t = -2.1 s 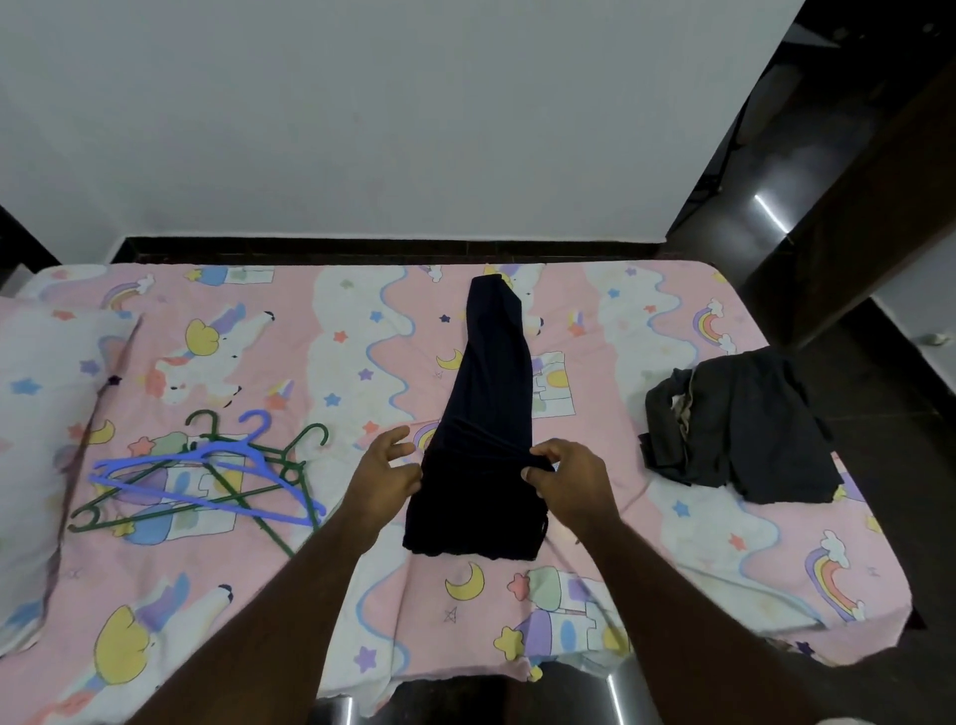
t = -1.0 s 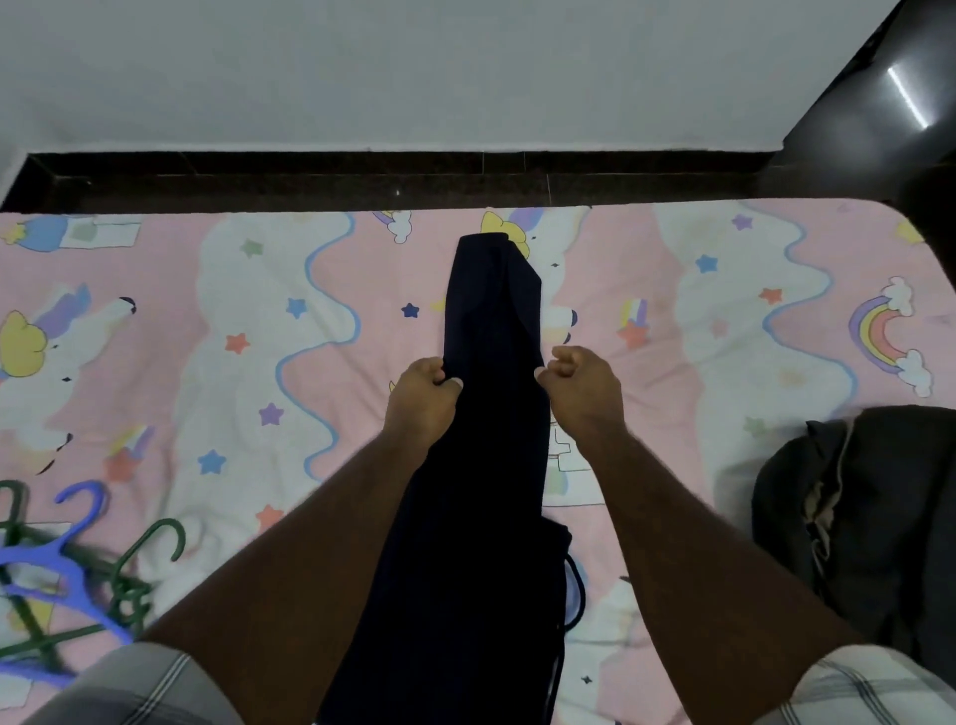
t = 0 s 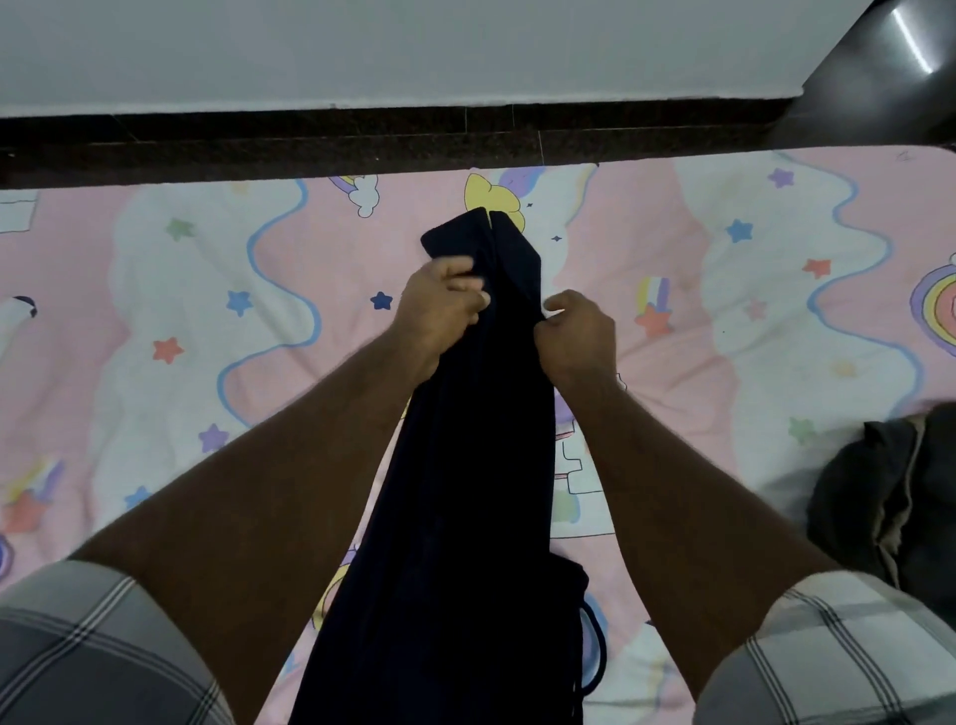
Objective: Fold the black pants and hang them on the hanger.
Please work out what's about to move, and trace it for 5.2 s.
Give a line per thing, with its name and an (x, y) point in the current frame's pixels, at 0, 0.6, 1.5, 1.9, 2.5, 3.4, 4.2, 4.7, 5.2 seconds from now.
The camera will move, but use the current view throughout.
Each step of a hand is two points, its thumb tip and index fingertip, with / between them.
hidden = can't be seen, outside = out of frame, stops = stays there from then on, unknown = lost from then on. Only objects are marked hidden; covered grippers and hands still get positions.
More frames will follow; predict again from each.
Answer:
black pants: (471, 493) (473, 489) (474, 500) (463, 521) (464, 593) (466, 696) hidden hidden hidden
left hand: (484, 299)/(471, 265) (467, 304)/(465, 278) (435, 326)/(450, 302) (433, 364)/(433, 343) (447, 581)/(419, 533) (449, 614)/(445, 609) unknown
right hand: (555, 330)/(551, 307) (524, 329)/(520, 299) (566, 313)/(578, 302) (534, 360)/(542, 341) (464, 578)/(468, 519) (504, 671)/(512, 628) unknown

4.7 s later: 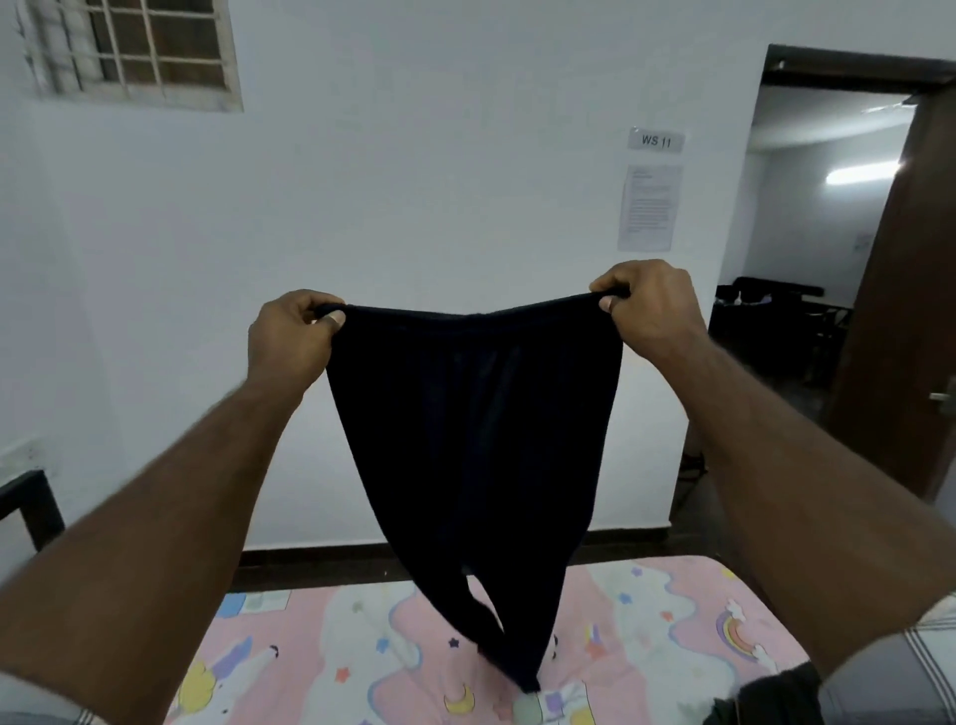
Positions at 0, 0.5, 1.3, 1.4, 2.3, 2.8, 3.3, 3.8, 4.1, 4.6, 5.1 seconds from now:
black pants: (478, 456) (454, 492) (444, 494) (443, 496) (469, 521) (450, 518) (452, 524) (454, 527) (452, 526) (463, 492) (463, 471)
left hand: (336, 312)/(343, 303) (321, 354)/(328, 346) (366, 308)/(373, 291) (406, 309)/(418, 296) (448, 343)/(445, 334) (427, 340)/(416, 336) (421, 346)/(410, 345) (387, 347)/(378, 343) (390, 364)/(405, 354) (394, 302)/(392, 298) (399, 283)/(395, 279)
right hand: (613, 297)/(599, 284) (587, 336)/(574, 325) (514, 290)/(497, 275) (480, 296)/(461, 284) (468, 324)/(457, 315) (517, 341)/(516, 338) (507, 404)/(519, 352) (497, 388)/(492, 364) (501, 383)/(503, 361) (479, 321)/(470, 293) (485, 298)/(477, 274)

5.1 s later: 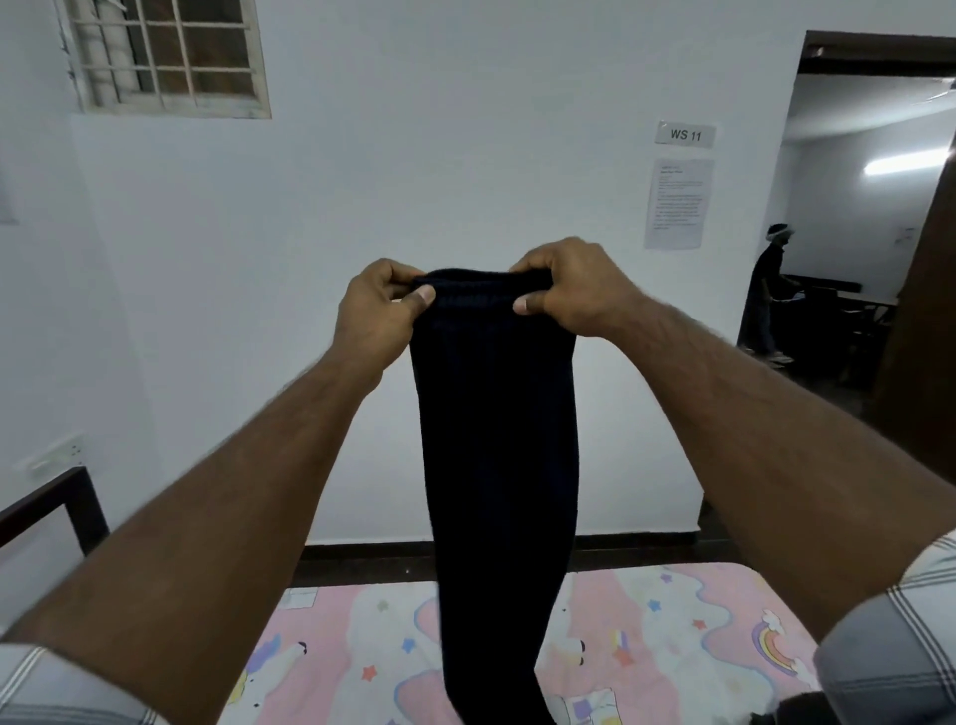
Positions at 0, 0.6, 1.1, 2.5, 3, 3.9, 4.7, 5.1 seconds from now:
black pants: (496, 478) (491, 532) (504, 577) outside outside outside outside outside
left hand: (431, 286)/(427, 282) (430, 350)/(429, 349) (453, 447)/(450, 447) outside outside outside (488, 668)/(490, 669) (515, 671)/(513, 665)
right hand: (518, 300)/(510, 275) (508, 365)/(503, 341) (515, 456)/(509, 445) outside outside outside (523, 676)/(531, 672) (509, 661)/(511, 652)

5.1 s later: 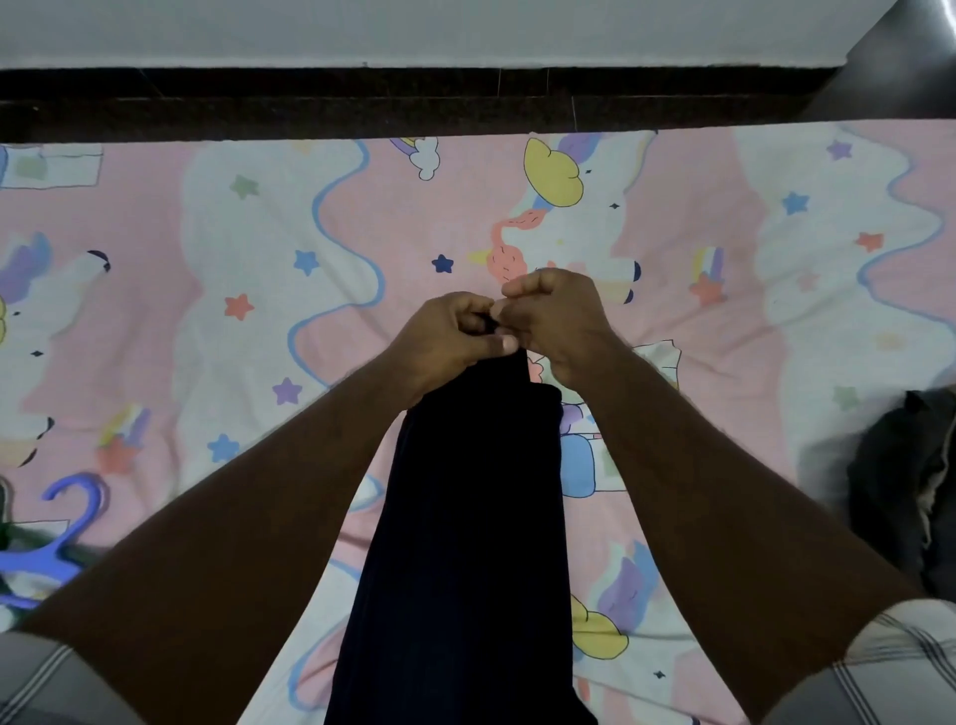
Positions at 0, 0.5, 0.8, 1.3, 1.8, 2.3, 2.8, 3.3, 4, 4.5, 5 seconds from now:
left hand: (510, 337)/(506, 321) (510, 350)/(487, 341) (489, 322)/(484, 322) (425, 268)/(434, 264) (421, 341)/(406, 329) (431, 288)/(443, 273) (434, 292)/(421, 295) (415, 295)/(404, 288) (507, 325)/(476, 300) (484, 303)/(520, 303) (389, 303)/(426, 260)
right hand: (498, 317)/(504, 300) (505, 311)/(519, 305) (509, 306)/(511, 292) (555, 302)/(561, 287) (513, 351)/(511, 339) (463, 322)/(458, 313) (533, 292)/(526, 284) (520, 297)/(528, 272) (543, 342)/(540, 335) (510, 354)/(493, 301) (531, 316)/(535, 286)

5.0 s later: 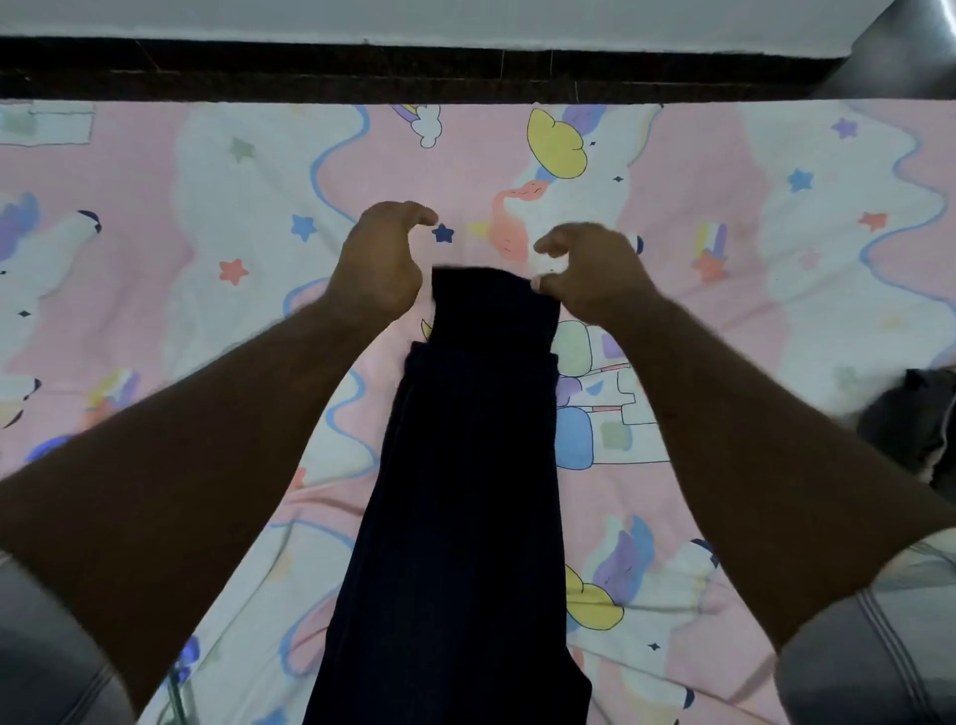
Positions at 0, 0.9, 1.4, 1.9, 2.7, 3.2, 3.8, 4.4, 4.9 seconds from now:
black pants: (466, 508) (465, 511) (463, 529) stops
green plastic hanger: (114, 551) (114, 551) (114, 551) (114, 551) (114, 551) (53, 611) (178, 542) (402, 407) (492, 302)
blue plastic hanger: (64, 493) (64, 493) (64, 493) (64, 493) outside outside (1, 535) stops
left hand: (388, 264)/(427, 222) (437, 285)/(419, 262) (417, 355)/(391, 334) (275, 524)/(261, 499) (83, 708)/(84, 680) (6, 677)/(8, 720) (69, 620)/(89, 622) (250, 469)/(263, 444) (431, 350)/(429, 333)
right hand: (533, 282)/(538, 252) (545, 295)/(561, 269) (545, 361)/(574, 324) (360, 506)/(358, 468) (139, 704)/(166, 662) outside (184, 685)/(164, 662) (514, 494)/(482, 475) (622, 330)/(585, 315)

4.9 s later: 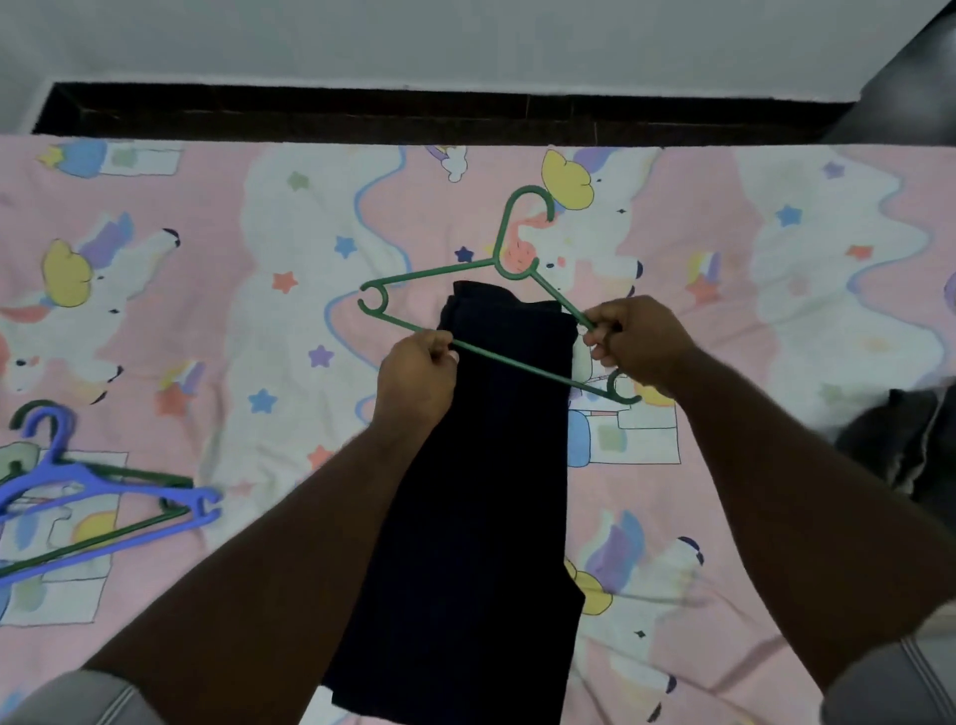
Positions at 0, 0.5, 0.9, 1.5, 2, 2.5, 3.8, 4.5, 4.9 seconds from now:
black pants: (478, 508) (476, 485) (481, 475) (482, 470) (480, 469) (479, 474) (467, 553) (468, 555) (463, 568)
green plastic hanger: (503, 314) (494, 317) (493, 318) (493, 316) (496, 315) (503, 320) (495, 356) stops
left hand: (447, 350)/(446, 337) (495, 300)/(460, 286) (483, 302)/(464, 281) (460, 258)/(476, 282) (433, 246)/(466, 283) (440, 256)/(472, 292) (466, 392)/(456, 403) (456, 432)/(448, 427) (413, 548)/(408, 531)
right hand: (614, 340)/(583, 326) (589, 307)/(575, 302) (589, 307)/(575, 302) (581, 302)/(567, 302) (595, 308)/(579, 299) (595, 300)/(582, 297) (548, 385)/(560, 391) (562, 450)/(559, 439) (549, 577)/(551, 560)

